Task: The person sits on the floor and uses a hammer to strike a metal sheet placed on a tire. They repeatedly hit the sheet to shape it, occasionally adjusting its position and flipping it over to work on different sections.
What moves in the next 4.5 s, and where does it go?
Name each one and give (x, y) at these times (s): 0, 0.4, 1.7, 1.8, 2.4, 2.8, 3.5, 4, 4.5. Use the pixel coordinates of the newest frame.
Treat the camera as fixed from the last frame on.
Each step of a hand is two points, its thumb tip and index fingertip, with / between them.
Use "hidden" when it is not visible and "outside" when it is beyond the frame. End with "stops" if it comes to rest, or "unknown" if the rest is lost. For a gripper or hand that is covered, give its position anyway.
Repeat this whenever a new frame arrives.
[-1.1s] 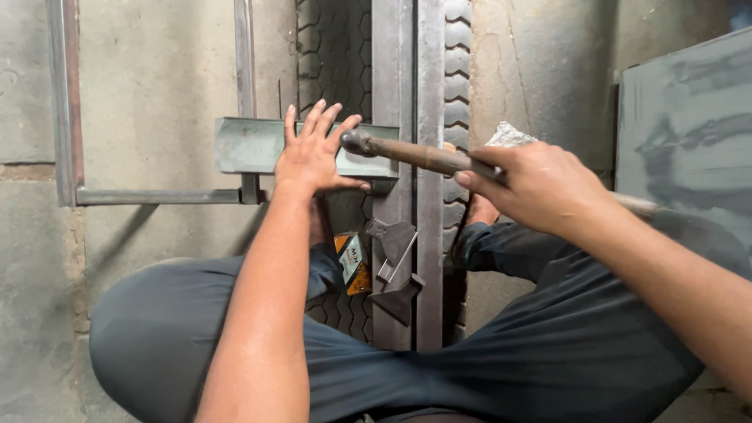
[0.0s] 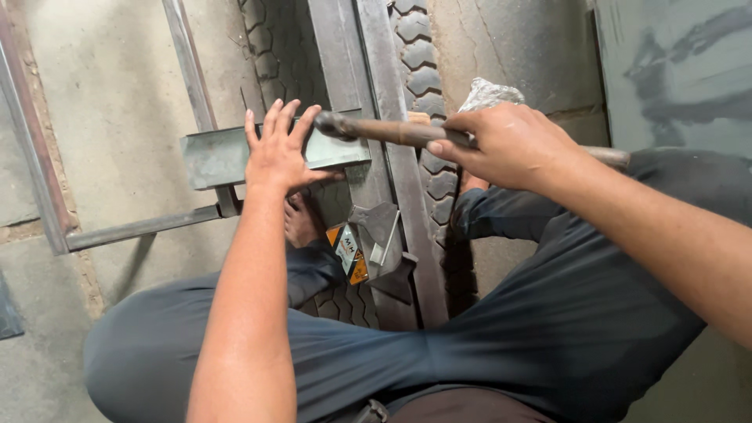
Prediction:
ball-peen hammer with wooden handle: (441, 137) (434, 127) (427, 111) (430, 109) (450, 110) (455, 127) (463, 149) (463, 143) (395, 186)
folded rectangular metal sheet: (276, 150) (278, 150) (289, 142) (289, 142) (291, 140) (291, 140) (287, 143) (284, 136) (273, 132)
left hand: (338, 182)/(314, 109) (338, 181)/(314, 109) (344, 175)/(322, 105) (344, 174)/(322, 106) (347, 174)/(326, 101) (341, 172)/(326, 100) (337, 174)/(325, 102) (338, 168)/(317, 95) (332, 162)/(301, 89)
right hand: (432, 149)/(449, 134) (423, 140)/(448, 131) (423, 129)/(448, 111) (427, 128)/(447, 105) (435, 125)/(462, 101) (437, 142)/(460, 118) (450, 159)/(470, 140) (458, 160)/(440, 189) (404, 172)/(384, 211)

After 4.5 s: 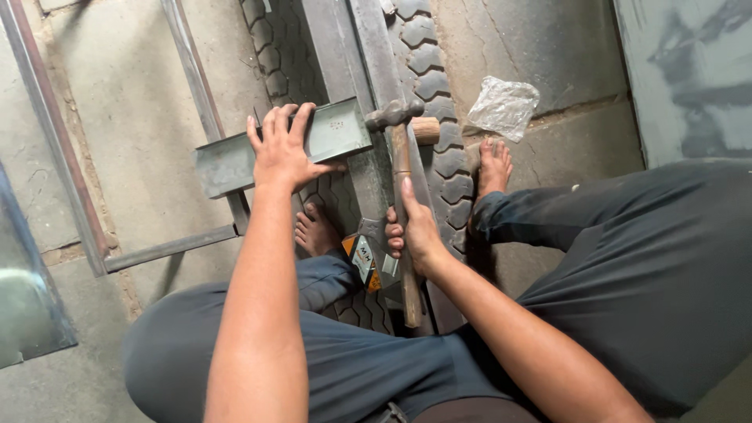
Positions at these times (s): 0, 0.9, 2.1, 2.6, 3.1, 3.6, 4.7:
folded rectangular metal sheet: (284, 148) (283, 147) (271, 86) (320, 173) (325, 183) (317, 142) (317, 159)
left hand: (343, 173)/(309, 105) (342, 171)/(306, 103) (227, 88)/(236, 106) (181, 131)/(204, 113) (105, 129)/(171, 110) (176, 194)/(221, 156) (291, 175)/(305, 179)
right hand: (412, 179)/(395, 219) (416, 176)/(402, 212) (423, 114)/(414, 110) (371, 183)/(359, 162) (380, 186)/(366, 168) (367, 182)/(353, 162) (409, 145)/(420, 127)

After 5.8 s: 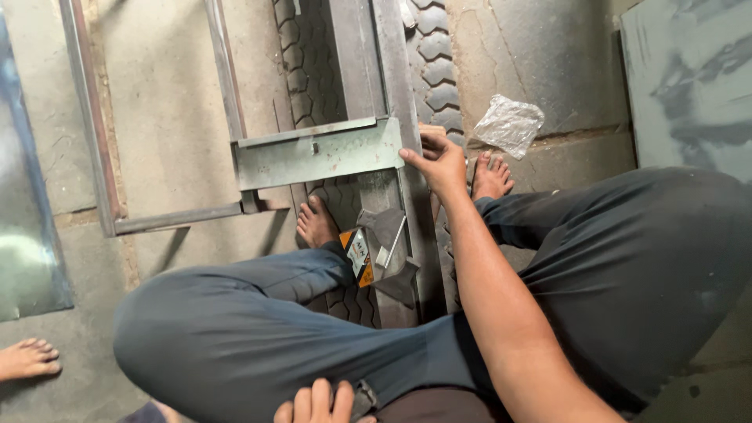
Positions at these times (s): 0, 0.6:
left hand: (370, 406)/(338, 383) (413, 261)/(394, 252)
right hand: (404, 154)/(417, 137) (420, 145)/(423, 145)

